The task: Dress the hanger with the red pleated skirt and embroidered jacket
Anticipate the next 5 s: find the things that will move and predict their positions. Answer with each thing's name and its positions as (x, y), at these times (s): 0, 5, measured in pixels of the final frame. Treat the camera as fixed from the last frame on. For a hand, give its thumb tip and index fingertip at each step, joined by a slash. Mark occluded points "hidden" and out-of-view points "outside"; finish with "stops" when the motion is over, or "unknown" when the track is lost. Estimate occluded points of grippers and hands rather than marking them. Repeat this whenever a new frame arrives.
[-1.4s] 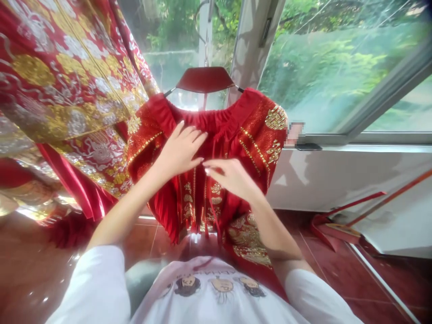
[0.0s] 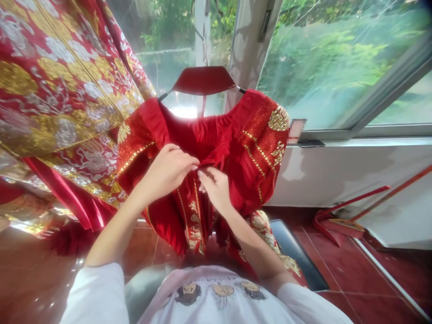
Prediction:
red pleated skirt with gold embroidery: (205, 176) (211, 190)
left hand: (195, 166)/(197, 169) (112, 94)/(113, 93)

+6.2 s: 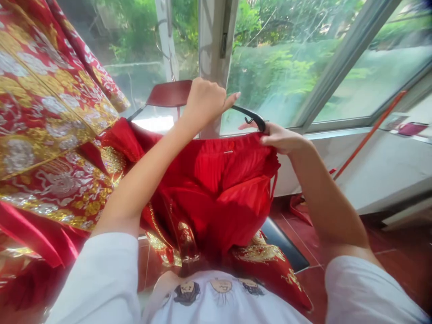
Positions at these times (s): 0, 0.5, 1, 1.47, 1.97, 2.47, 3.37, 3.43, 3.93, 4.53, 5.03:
red pleated skirt with gold embroidery: (206, 198) (207, 180) (195, 185) (198, 178) (194, 186) (190, 179) (181, 184) (183, 183) (187, 183) (188, 180) (189, 174)
red-brown hanger with black arms: (172, 94) (173, 94) (180, 100) (177, 96) (176, 95) (174, 94) (177, 98) (177, 97) (173, 97) (175, 95) (177, 95)
left hand: (237, 94)/(218, 109) (233, 99)/(222, 101) (209, 110)/(205, 109) (210, 104)/(217, 100) (201, 99)/(217, 102) (201, 100)/(212, 104) (137, 150)/(118, 161) (144, 159)/(124, 164) (80, 103)/(100, 106) (125, 122)/(125, 132) (124, 112)/(108, 128)
right hand: (247, 136)/(242, 135) (257, 76)/(253, 72) (228, 134)/(230, 106) (263, 55)/(273, 25) (210, 135)/(211, 126) (241, 159)/(240, 154) (186, 87)/(196, 94) (181, 90)/(193, 98) (178, 103)/(186, 106) (198, 98)/(200, 99) (220, 100)/(233, 116)

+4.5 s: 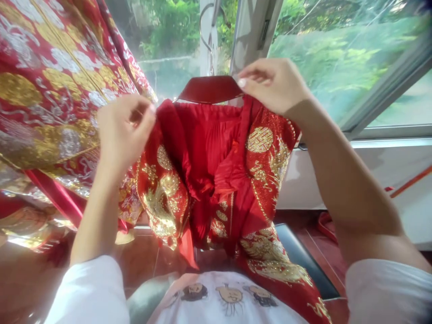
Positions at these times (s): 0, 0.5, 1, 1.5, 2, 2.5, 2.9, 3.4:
left hand: (161, 116)/(159, 126) (157, 106)/(142, 121) (156, 158)/(133, 145) (128, 145)/(117, 163) (143, 100)/(147, 117) (166, 104)/(167, 119) (165, 106)/(159, 125) (165, 201)/(176, 196)
right hand: (238, 92)/(238, 93) (260, 94)/(274, 113) unknown

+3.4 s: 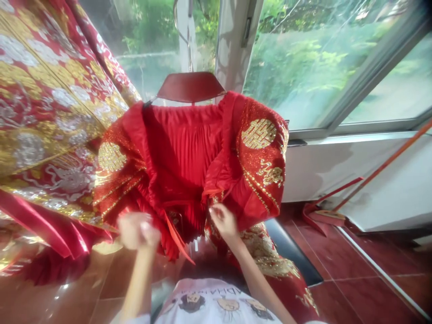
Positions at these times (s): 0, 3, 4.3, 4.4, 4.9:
red pleated skirt with gold embroidery: (196, 180) (200, 178) (204, 179) (205, 180) (202, 178)
left hand: (148, 211)/(161, 203) (198, 232)/(201, 223) (141, 108)/(146, 116) (137, 107)/(147, 114) (191, 187)/(187, 187)
right hand: (213, 208)/(211, 209) (209, 184)/(207, 192) (264, 103)/(260, 92) (257, 109)/(255, 93) (209, 180)/(210, 180)

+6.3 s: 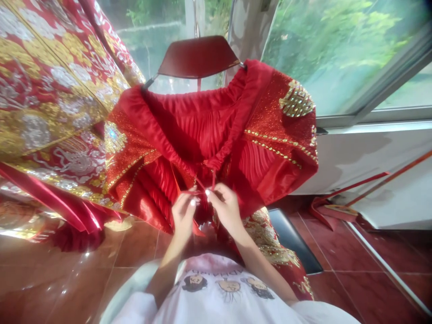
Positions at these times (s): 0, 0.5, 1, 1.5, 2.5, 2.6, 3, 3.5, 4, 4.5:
red pleated skirt with gold embroidery: (209, 162) (209, 166) (210, 167) (211, 164) (207, 167) (208, 164) (206, 164) (207, 166) (207, 168) (208, 175)
left hand: (197, 201)/(202, 195) (202, 183)/(191, 181) (203, 194)/(208, 201) (200, 202)/(202, 201) (173, 159)/(162, 153) (196, 160)/(185, 153) (192, 152)/(195, 152) (176, 141)/(169, 147) (171, 162)/(176, 159) (207, 149)/(203, 154)
right hand: (206, 191)/(209, 197) (203, 200)/(207, 205) (201, 201)/(205, 207) (205, 197)/(211, 204) (233, 156)/(231, 158) (229, 153)/(224, 149) (214, 146)/(212, 148) (239, 128)/(244, 131) (219, 169)/(222, 154) (209, 143)/(205, 115)

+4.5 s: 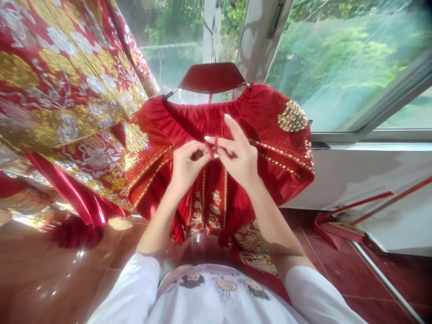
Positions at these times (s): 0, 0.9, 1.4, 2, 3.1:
left hand: (215, 152)/(211, 157) (193, 155)/(193, 160) (198, 141)/(187, 146) (200, 150)/(186, 150) (158, 107)/(146, 122)
right hand: (217, 147)/(215, 123) (236, 147)/(233, 120) (231, 142)/(231, 118) (236, 138)/(242, 125) (285, 124)/(308, 101)

